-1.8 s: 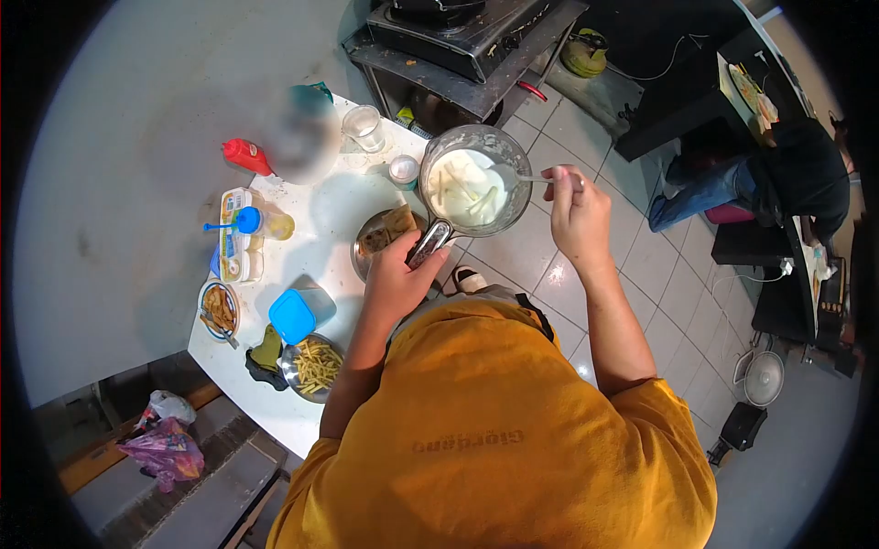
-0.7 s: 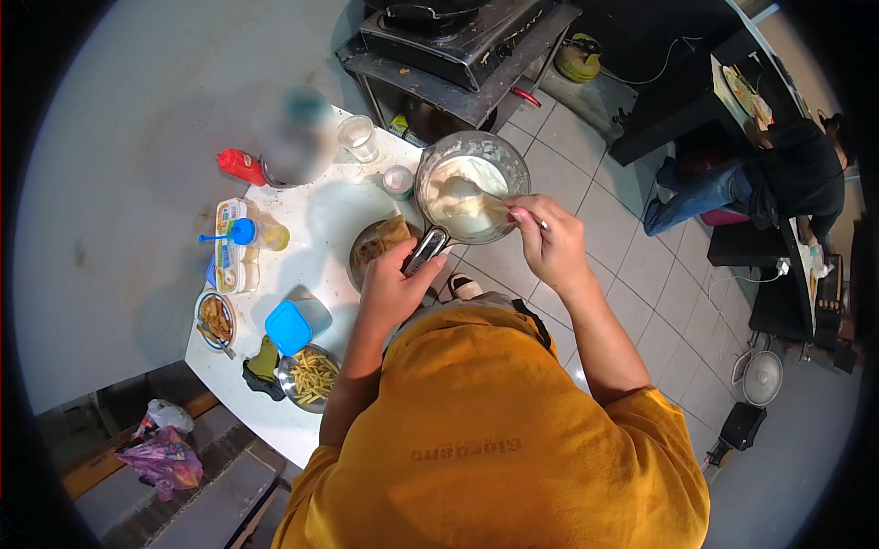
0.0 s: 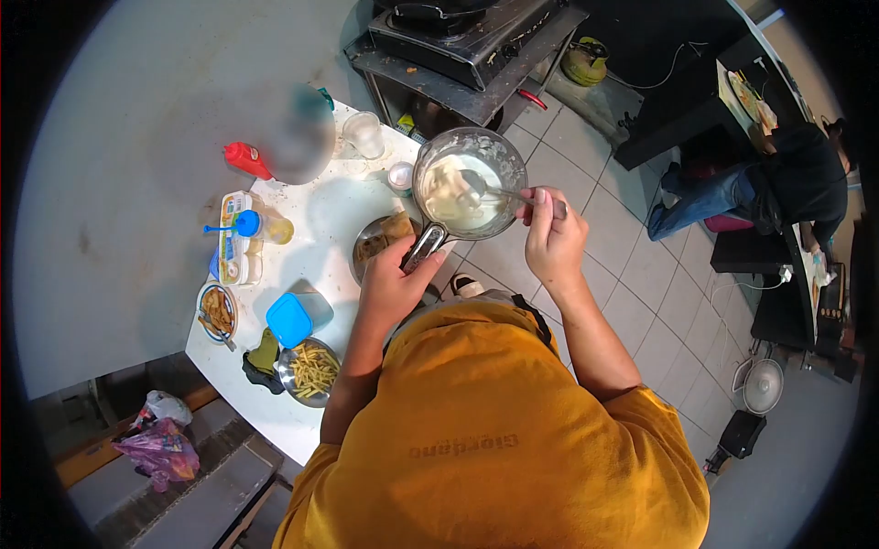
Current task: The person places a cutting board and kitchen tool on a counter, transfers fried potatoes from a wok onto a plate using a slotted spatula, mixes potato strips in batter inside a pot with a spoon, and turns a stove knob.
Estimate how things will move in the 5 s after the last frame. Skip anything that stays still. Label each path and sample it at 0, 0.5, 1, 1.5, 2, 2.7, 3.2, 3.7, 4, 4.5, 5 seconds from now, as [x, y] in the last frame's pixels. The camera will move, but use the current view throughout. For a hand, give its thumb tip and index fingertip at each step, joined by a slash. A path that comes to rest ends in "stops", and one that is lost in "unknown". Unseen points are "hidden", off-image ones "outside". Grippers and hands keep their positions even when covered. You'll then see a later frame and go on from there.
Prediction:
metal saucepan of batter and potato strips: [470, 184] [459, 190] [468, 191] [455, 187] [445, 190] [537, 96] [527, 48] [490, 49] [505, 49] [531, 70] [539, 114]
metal spoon: [511, 194] [505, 194] [510, 202] [507, 199] [500, 209] [508, 49] stops
left hand: [441, 256]/[435, 253] [430, 261]/[423, 262] [435, 261]/[430, 259] [422, 258]/[416, 259] [409, 258]/[400, 261] [533, 151]/[530, 154] [541, 88]/[534, 92] [520, 81]/[506, 84] [549, 77]/[536, 81] [581, 104]/[569, 109] [585, 153]/[578, 157]
right hand: [538, 194]/[527, 195] [522, 203]/[520, 200] [541, 189]/[528, 197] [540, 180]/[520, 193] [528, 193]/[510, 202] [632, 128]/[607, 124] [578, 90]/[579, 89] [513, 51]/[511, 55] [508, 50]/[508, 49] [500, 51]/[501, 59] [501, 48]/[504, 58]

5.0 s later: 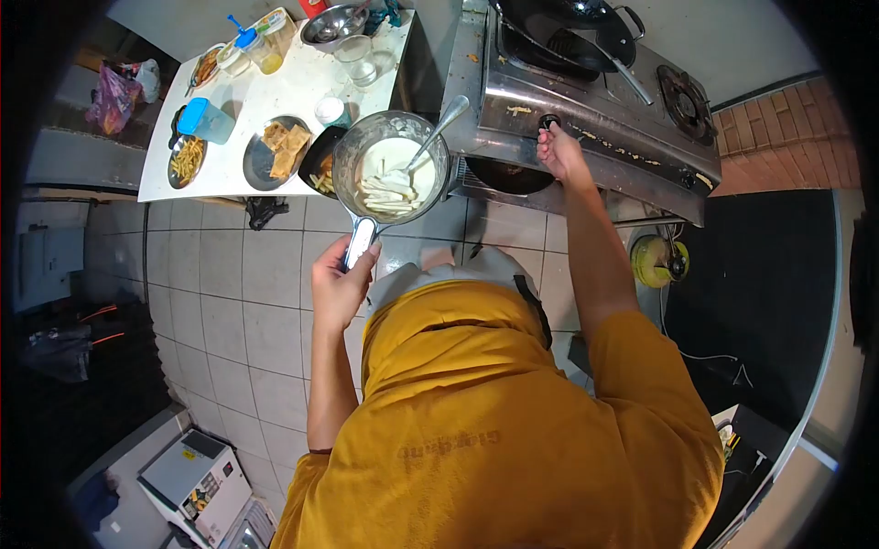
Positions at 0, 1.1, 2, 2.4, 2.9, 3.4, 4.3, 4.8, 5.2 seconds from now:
metal saucepan of batter and potato strips: [391, 167] [379, 201] [381, 196] [423, 174] [464, 154] [438, 118] [260, 76] [278, 69] [283, 75]
metal spoon: [427, 141] [427, 141] [427, 141] [458, 172] [498, 166] [473, 135] [297, 53] stops
left hand: [377, 248]/[374, 244] [371, 278]/[369, 272] [369, 277]/[365, 267] [394, 255]/[389, 249] [419, 226]/[413, 220] [418, 198]/[410, 195] [245, 119]/[245, 126] [265, 98]/[263, 107] [269, 106]/[266, 114]
right hand: [551, 121]/[540, 130] [555, 122]/[547, 125] [516, 134]/[497, 143] [478, 148]/[467, 152] [523, 166]/[520, 155] [512, 114]/[506, 108] [297, 68]/[310, 55] [326, 71]/[339, 66] [377, 82]/[390, 80]

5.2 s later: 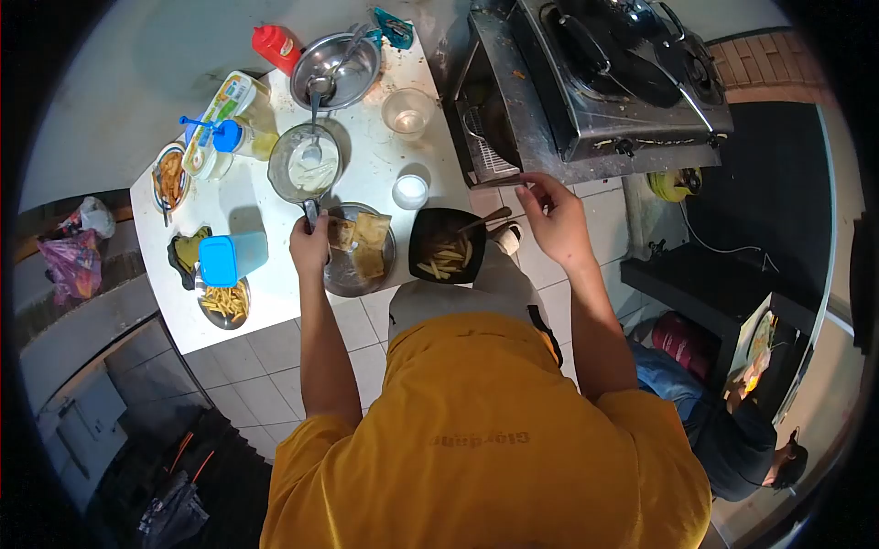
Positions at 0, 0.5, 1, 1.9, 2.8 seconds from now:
left hand: [324, 213]/[316, 219] [393, 222]/[382, 220] [526, 300]/[519, 293] [491, 351]/[481, 342] [490, 352]/[479, 342]
right hand: [522, 192]/[525, 180] [628, 162]/[640, 153] [619, 153]/[627, 153] stops

